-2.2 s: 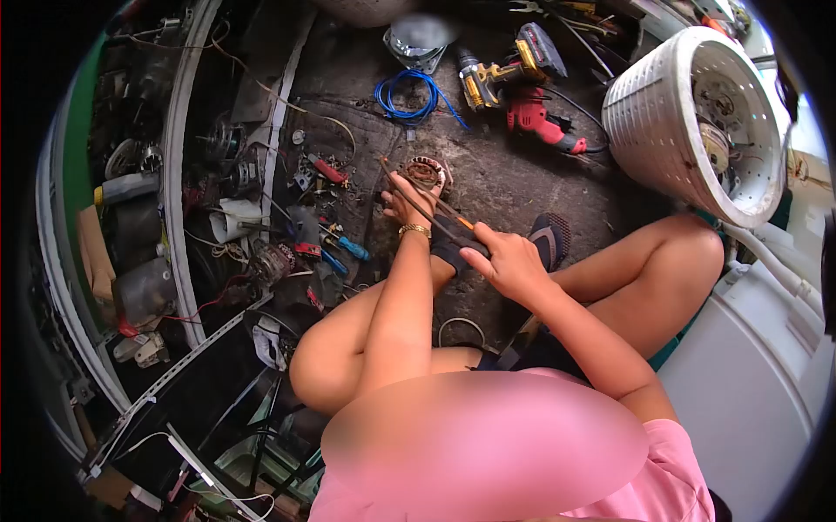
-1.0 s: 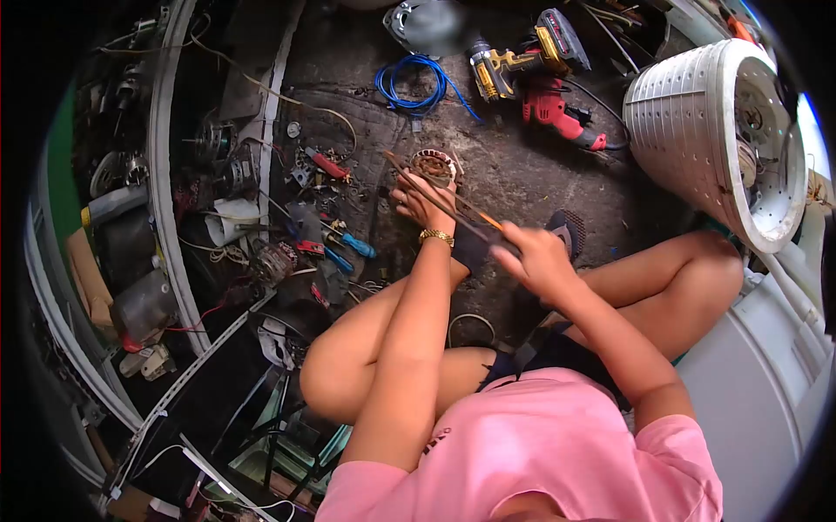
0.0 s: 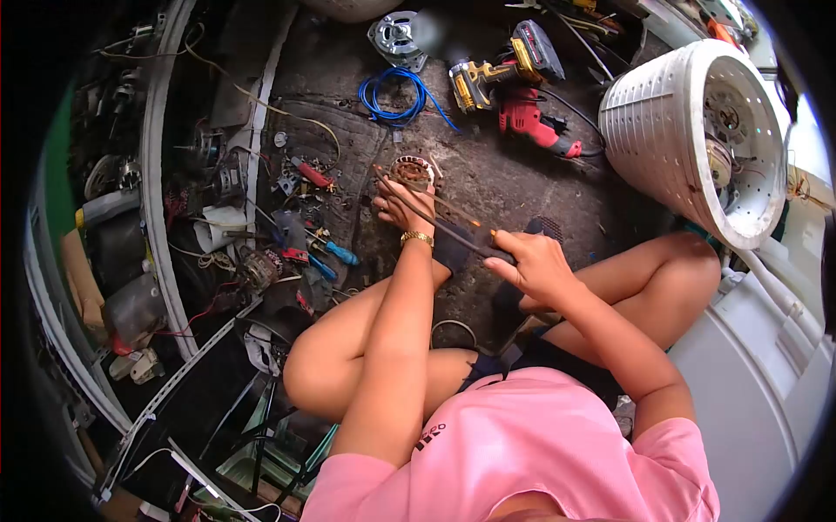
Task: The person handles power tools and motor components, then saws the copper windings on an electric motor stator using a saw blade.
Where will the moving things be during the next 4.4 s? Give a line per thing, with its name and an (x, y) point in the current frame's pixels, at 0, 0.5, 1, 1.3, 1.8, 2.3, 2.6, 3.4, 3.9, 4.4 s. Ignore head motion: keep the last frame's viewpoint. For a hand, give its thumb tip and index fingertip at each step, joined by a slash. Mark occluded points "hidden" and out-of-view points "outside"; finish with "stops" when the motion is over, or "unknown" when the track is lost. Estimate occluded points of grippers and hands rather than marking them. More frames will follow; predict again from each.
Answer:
hacksaw with orange blade: (444, 215) (430, 207) (435, 207) (401, 184) (452, 209) (444, 208) (427, 192) (427, 192) (393, 171) (418, 176)
right hand: (484, 265)/(498, 248) (474, 248)/(476, 225) (480, 251)/(489, 233) (443, 216)/(448, 200) (504, 255)/(519, 242) (491, 257)/(505, 242) (476, 226)/(490, 211) (472, 237)/(482, 224) (431, 205)/(434, 189) (457, 208)/(461, 196)

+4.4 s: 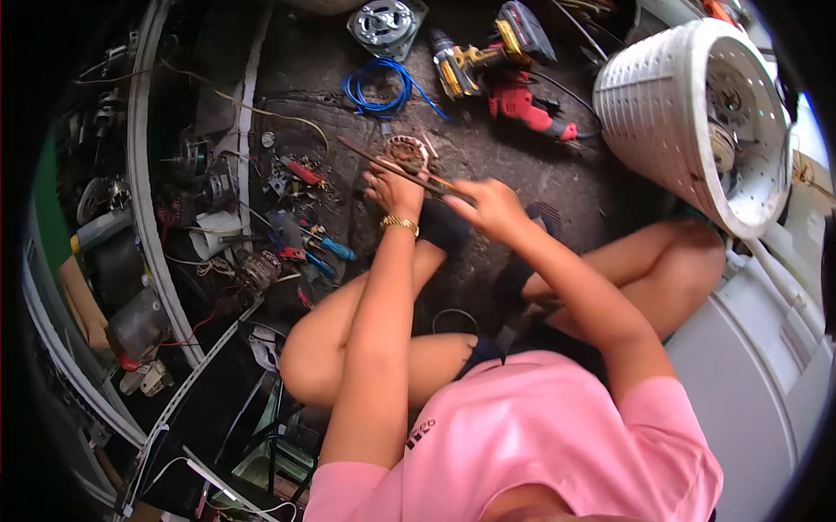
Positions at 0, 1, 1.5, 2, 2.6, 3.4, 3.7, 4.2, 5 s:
hacksaw with orange blade: (406, 171) (438, 195) (457, 198) (456, 196) (444, 190) (380, 158) (432, 185) (449, 190) (404, 160)
right hand: (448, 202)/(453, 189) (482, 242)/(489, 226) (510, 243)/(516, 228) (506, 241)/(514, 222) (495, 230)/(501, 213) (417, 186)/(420, 169) (482, 225)/(492, 212) (500, 232)/(501, 211) (457, 190)/(461, 179)

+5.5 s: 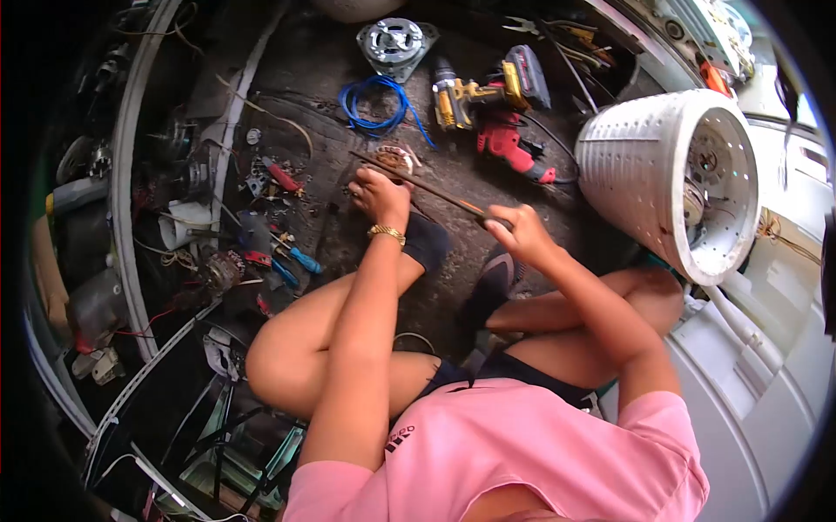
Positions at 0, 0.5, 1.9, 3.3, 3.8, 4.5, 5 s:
hacksaw with orange blade: (430, 189) (432, 197) (368, 163) (387, 190) (388, 193) (380, 161) (401, 168)
left hand: (405, 181)/(367, 175) (406, 181)/(365, 172) (393, 176)/(361, 159) (397, 181)/(352, 163) stops
right hand: (481, 229)/(486, 223) (479, 227)/(487, 220) (412, 180)/(423, 190) (434, 220)/(448, 226) (436, 225)/(447, 226) (427, 188)/(434, 187) (452, 191)/(459, 195)

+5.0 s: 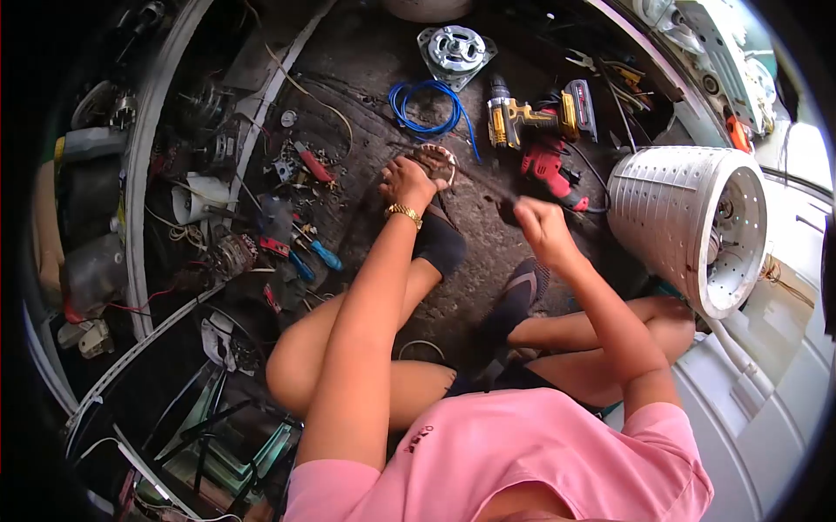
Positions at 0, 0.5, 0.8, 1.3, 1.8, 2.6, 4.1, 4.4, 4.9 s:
hacksaw with orange blade: (462, 177) (457, 178) (408, 157) (406, 153) (400, 146) (472, 190) (435, 181) (435, 180) (462, 216)
right hand: (512, 209)/(513, 213) (512, 216)/(515, 225) (453, 186)/(456, 183) (441, 180)/(445, 173) (435, 169)/(440, 165) (512, 230)/(519, 224) (459, 227)/(463, 207) (460, 219)/(462, 201) (487, 260)/(491, 242)

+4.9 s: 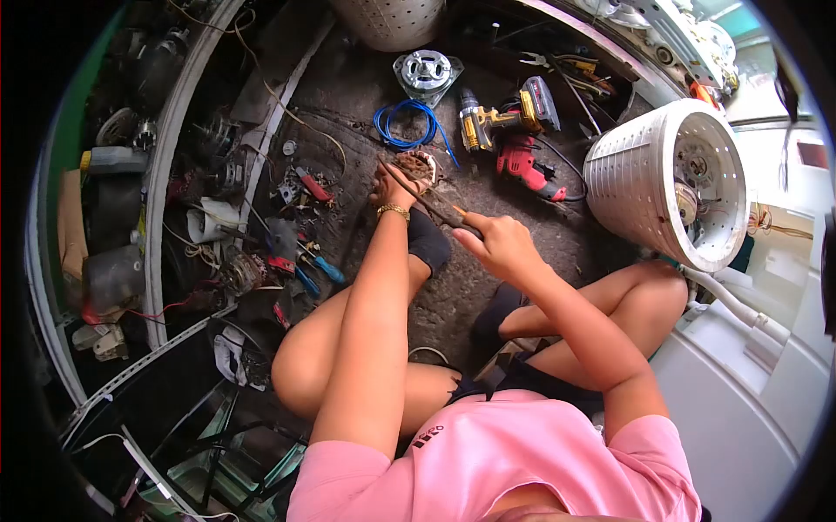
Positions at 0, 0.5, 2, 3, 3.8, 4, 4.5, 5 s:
hacksaw with orange blade: (430, 200) (401, 176) (399, 164) (418, 165) (431, 185) (431, 184) (442, 190) (411, 162)
right hand: (455, 234)/(461, 222) (430, 204)/(435, 195) (422, 186)/(426, 179) (456, 191)/(467, 190) (462, 219)/(474, 208) (470, 223)/(478, 211) (479, 229)/(492, 222) (442, 182)/(450, 181)

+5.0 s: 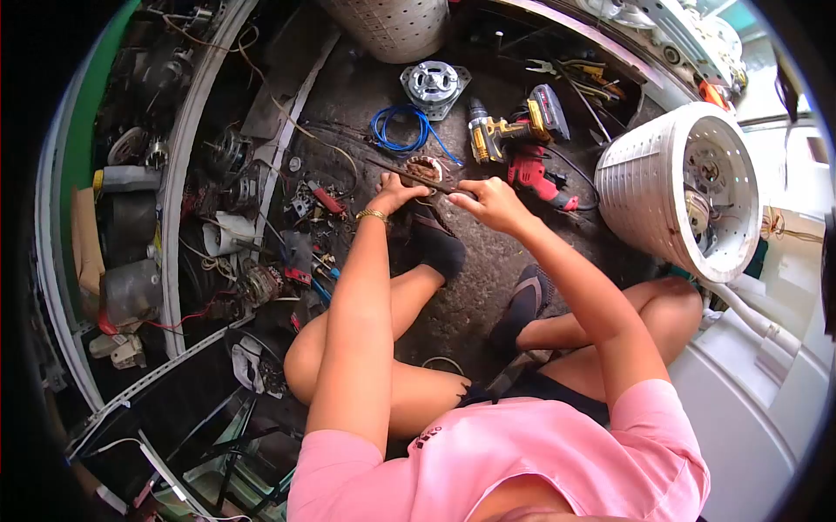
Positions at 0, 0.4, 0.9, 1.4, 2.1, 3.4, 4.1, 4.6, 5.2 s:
hacksaw with orange blade: (419, 179) (412, 171) (413, 175) (444, 201) (416, 169) (451, 188) (444, 175) (450, 177) (434, 164)
right hand: (450, 199)/(459, 197) (429, 203)/(435, 193) (432, 211)/(437, 199) (473, 243)/(480, 235) (447, 199)/(452, 197) (489, 228)/(493, 217) (478, 207)/(480, 198) (494, 210)/(498, 204) (476, 189)/(483, 183)

